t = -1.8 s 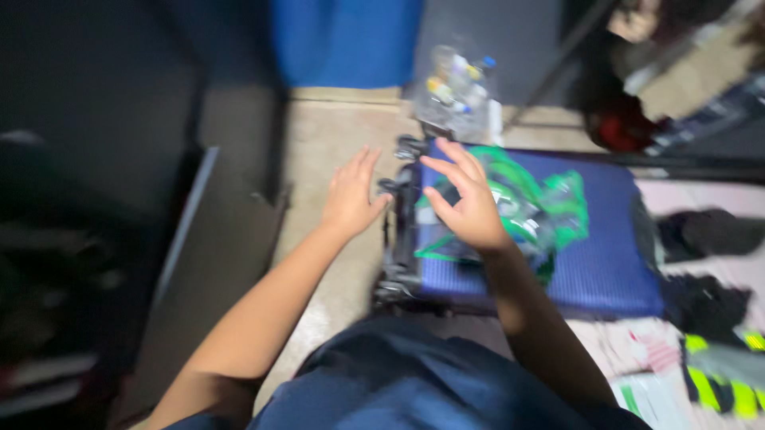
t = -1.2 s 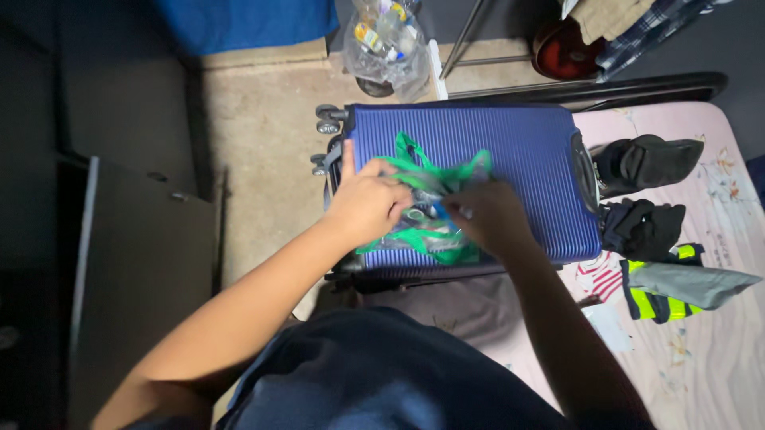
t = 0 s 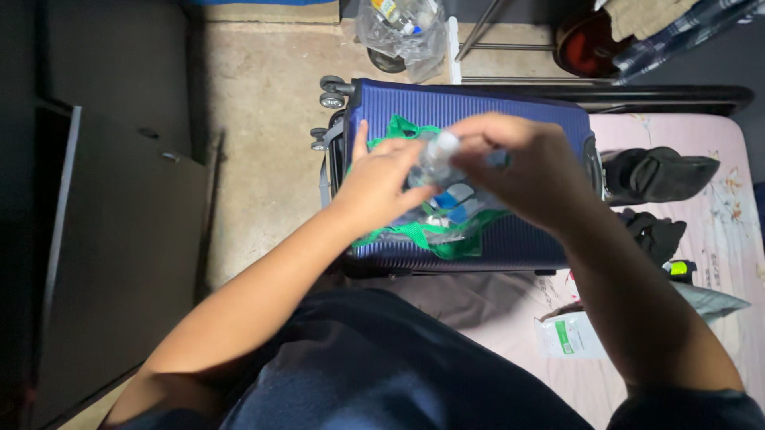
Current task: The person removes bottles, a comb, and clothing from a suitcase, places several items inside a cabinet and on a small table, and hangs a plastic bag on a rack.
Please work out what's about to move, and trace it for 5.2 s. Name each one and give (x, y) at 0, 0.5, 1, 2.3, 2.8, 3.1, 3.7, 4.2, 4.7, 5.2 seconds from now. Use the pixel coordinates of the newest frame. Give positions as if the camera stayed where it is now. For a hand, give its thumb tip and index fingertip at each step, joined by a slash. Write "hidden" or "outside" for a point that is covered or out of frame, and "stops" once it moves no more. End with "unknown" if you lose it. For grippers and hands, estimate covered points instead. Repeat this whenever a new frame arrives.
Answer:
clear plastic bag with green trim: (433, 209) (450, 202) (450, 202) (450, 202) (450, 202) (450, 202) hidden hidden hidden hidden
small clear spray bottle with green label: (435, 164) (412, 158) (410, 158) (332, 155) (86, 329) outside outside outside outside outside
blue and white medicine box: hidden hidden hidden (463, 145) (95, 254) (38, 333) outside outside outside outside
black and red tube: hidden hidden hidden (413, 157) (49, 248) outside outside outside outside hidden
left hand: (436, 196)/(431, 144) (424, 186)/(409, 143) (419, 188)/(409, 144) (383, 193)/(363, 136) (158, 303)/(112, 276) (32, 405)/outside outside outside outside outside
right hand: (459, 162)/(459, 146) (419, 203)/(421, 197) (404, 201)/(404, 187) (477, 148)/(457, 81) (68, 226)/(19, 202) outside outside outside outside outside

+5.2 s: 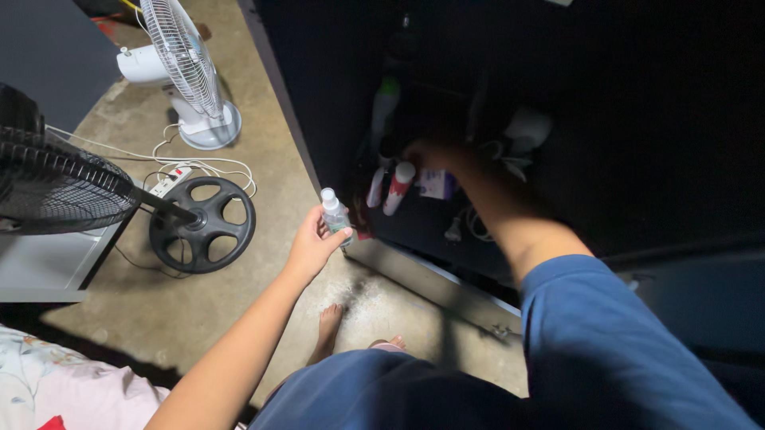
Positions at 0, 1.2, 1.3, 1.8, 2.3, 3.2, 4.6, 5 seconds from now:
small clear spray bottle with green label: (336, 216) (351, 216) (353, 214) (378, 200) (380, 178) (389, 151) stops
blue and white medicine box: (435, 183) (439, 184) (440, 183) (456, 200) (453, 277) (433, 226) (411, 172) (406, 175)
left hand: (348, 232)/(340, 208) (360, 234)/(353, 209) (363, 232)/(356, 209) (388, 214)/(368, 192) (383, 173)/(376, 162) (410, 224)/(414, 225) (348, 207)/(349, 205) (338, 212)/(340, 211)
right hand: (412, 165)/(412, 164) (413, 165)/(401, 151) (412, 159)/(400, 146) (442, 164)/(440, 155) (441, 242)/(433, 230) (451, 219)/(448, 212) (420, 176)/(426, 174) (412, 179)/(417, 183)

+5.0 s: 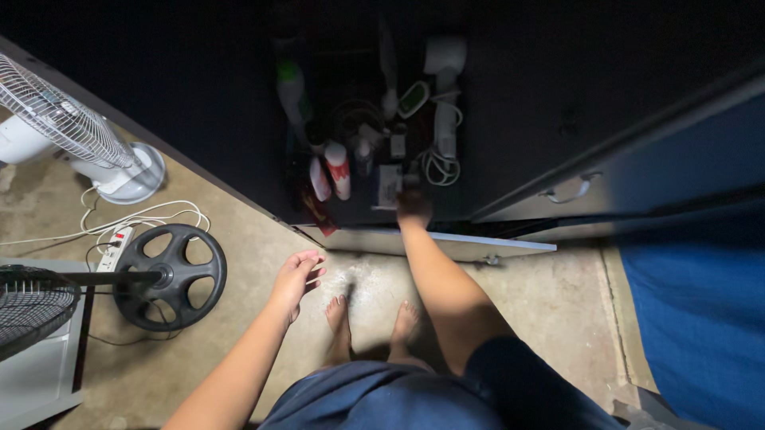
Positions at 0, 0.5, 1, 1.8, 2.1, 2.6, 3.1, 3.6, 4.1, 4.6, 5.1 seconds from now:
blue and white medicine box: (388, 186) (421, 219) stops
left hand: (313, 259)/(317, 254) (359, 279)/(354, 254) (527, 356)/(548, 332) outside outside outside outside outside outside outside outside
right hand: (395, 191)/(402, 193) (446, 283)/(467, 253) outside outside outside outside outside outside outside outside outside

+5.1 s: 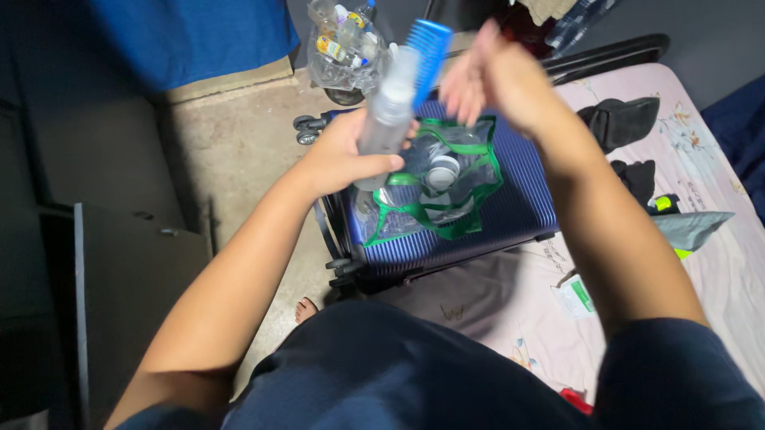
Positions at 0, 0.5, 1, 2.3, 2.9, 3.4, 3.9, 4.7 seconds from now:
tall frosted spray bottle: (387, 119) (402, 145) (407, 153) (381, 152) (218, 234) (146, 420) (112, 413) (115, 398)
blue comb: (424, 66) (427, 111) (429, 113) (400, 110) (179, 201) (84, 416) (34, 426) outside
round white jar: (441, 174) hidden hidden (439, 153) (238, 203) (116, 417) (111, 311) (95, 304)
round white jar with dark label: hidden hidden hidden hidden (306, 212) (210, 352) (175, 288) (137, 275)
left hand: (399, 165)/(411, 122) (411, 187)/(423, 161) (414, 188)/(426, 163) (397, 180)/(402, 154) (253, 239)/(235, 212) (165, 399)/(150, 376) (142, 383)/(110, 395) (126, 368)/(108, 384)
right hand: (484, 38)/(453, 92) (419, 186)/(423, 180) (410, 190)/(409, 179) (444, 188)/(426, 135) (288, 223)/(238, 178) (196, 377)/(127, 377) (159, 306)/(117, 284) (115, 288)/(118, 279)

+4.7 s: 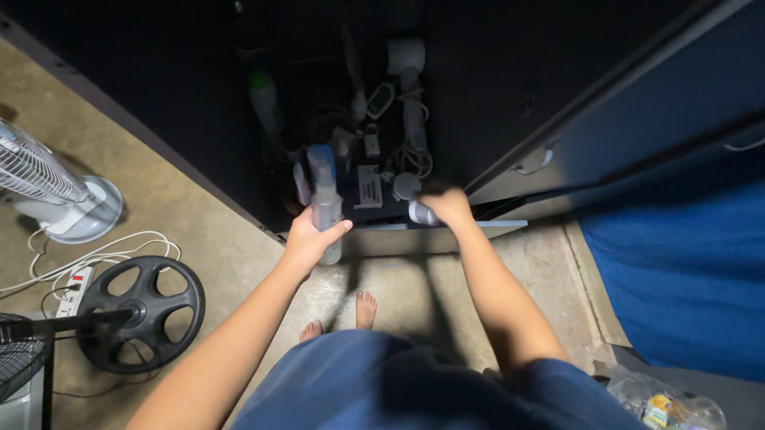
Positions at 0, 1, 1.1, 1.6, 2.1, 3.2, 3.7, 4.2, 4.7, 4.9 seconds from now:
tall frosted spray bottle: (326, 213) (324, 210) (325, 211) (318, 213) (323, 214) (190, 335) hidden hidden hidden hidden
blue comb: (322, 165) (321, 151) (321, 150) (319, 148) (329, 141) (350, 212) (147, 247) outside outside outside
round white jar with dark label: (423, 211) (424, 179) (417, 183) (409, 190) (412, 182) hidden hidden hidden hidden hidden
left hand: (349, 224)/(339, 205) (347, 215)/(337, 198) (347, 216)/(337, 197) (344, 217)/(336, 194) (351, 211)/(342, 192) (295, 267)/(290, 234) (38, 377)/(31, 330) outside outside outside
right hand: (416, 197)/(422, 196) (408, 188)/(433, 176) (402, 192)/(425, 174) (399, 210)/(422, 177) (399, 204)/(425, 167) (355, 193)/(351, 180) (140, 238)/(134, 215) outside outside outside

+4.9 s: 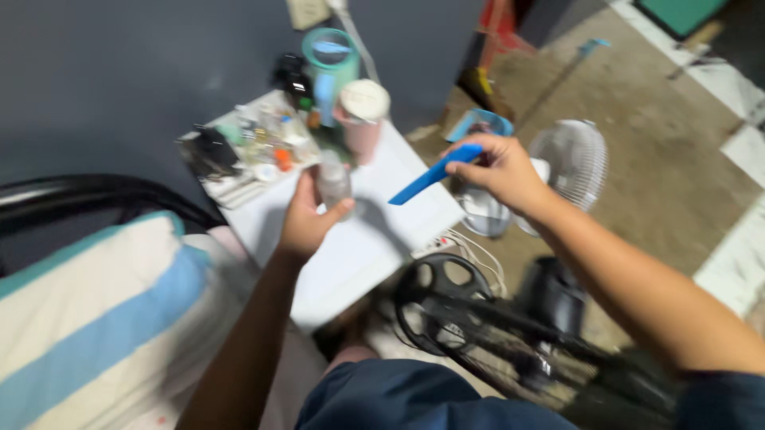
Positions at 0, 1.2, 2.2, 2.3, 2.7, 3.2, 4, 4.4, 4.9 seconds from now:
tall frosted spray bottle: (333, 184) (386, 126) (407, 124) (407, 124) (407, 124) (407, 124) hidden hidden hidden
blue comb: (435, 174) (440, 198) (436, 148) (422, 130) (395, 135) (385, 142) hidden hidden hidden
left hand: (350, 203)/(333, 162) (400, 161)/(389, 142) (406, 174)/(406, 161) (394, 180)/(392, 166) (366, 203)/(362, 189) (359, 204)/(357, 193) (469, 204)/(474, 186) (667, 335)/(700, 328) outside
right hand: (451, 172)/(445, 162) (451, 194)/(447, 187) (454, 142)/(452, 131) (438, 124)/(435, 117) (405, 126)/(398, 122) (401, 140)/(391, 123) (542, 251)/(535, 204) (679, 408)/(737, 386) outside

